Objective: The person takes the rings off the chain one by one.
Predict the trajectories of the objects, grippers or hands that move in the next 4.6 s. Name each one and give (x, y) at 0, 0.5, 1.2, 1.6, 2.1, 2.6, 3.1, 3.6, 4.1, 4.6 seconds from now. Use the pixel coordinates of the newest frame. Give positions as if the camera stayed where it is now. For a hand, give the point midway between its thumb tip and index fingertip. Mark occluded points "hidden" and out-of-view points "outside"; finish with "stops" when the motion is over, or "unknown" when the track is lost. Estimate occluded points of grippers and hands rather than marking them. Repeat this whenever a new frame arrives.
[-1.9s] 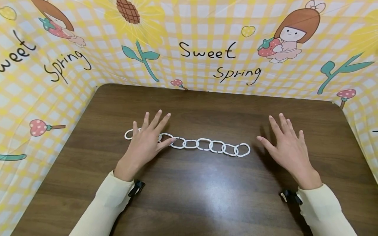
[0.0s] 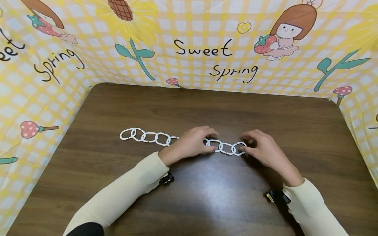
left hand: (212, 142) (216, 143) (218, 144) (217, 145) (217, 145) (217, 146) (217, 147) (217, 147) (218, 145) (219, 143)

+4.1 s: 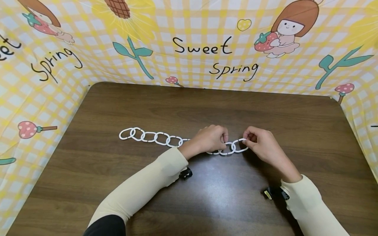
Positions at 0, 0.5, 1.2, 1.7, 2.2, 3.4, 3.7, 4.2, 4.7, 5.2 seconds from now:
left hand: (218, 144) (219, 142) (221, 142) (221, 140) (221, 139) stops
right hand: (237, 140) (237, 141) (235, 141) (235, 139) (235, 140) (231, 140) stops

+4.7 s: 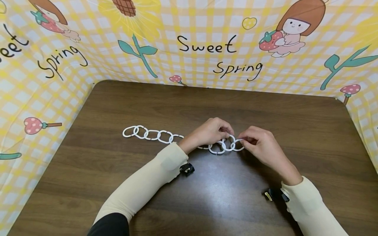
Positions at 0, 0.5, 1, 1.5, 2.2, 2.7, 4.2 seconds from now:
white plastic ring: (238, 145) (238, 146) (239, 146) (240, 146) (251, 135) (259, 119) (268, 100)
right hand: (233, 141) (232, 141) (233, 141) (235, 141) (246, 130) (255, 114) (263, 99)

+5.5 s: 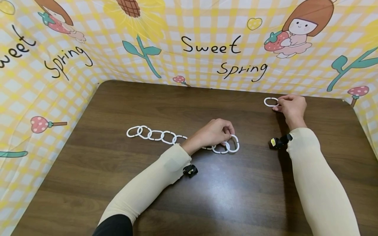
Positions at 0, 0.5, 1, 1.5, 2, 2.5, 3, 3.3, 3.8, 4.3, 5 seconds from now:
right hand: (269, 100) (270, 99) (269, 102) (267, 104) (259, 111) (252, 118) (247, 124) (244, 127) (239, 131) (234, 137) (231, 140)

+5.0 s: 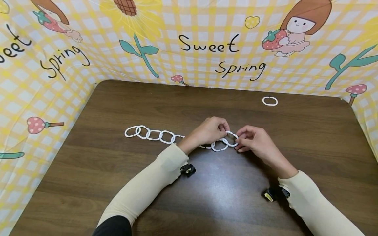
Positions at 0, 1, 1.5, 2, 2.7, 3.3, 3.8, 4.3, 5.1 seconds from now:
left hand: (220, 133) (217, 135) (215, 139) (215, 141) (214, 137) (214, 136) stops

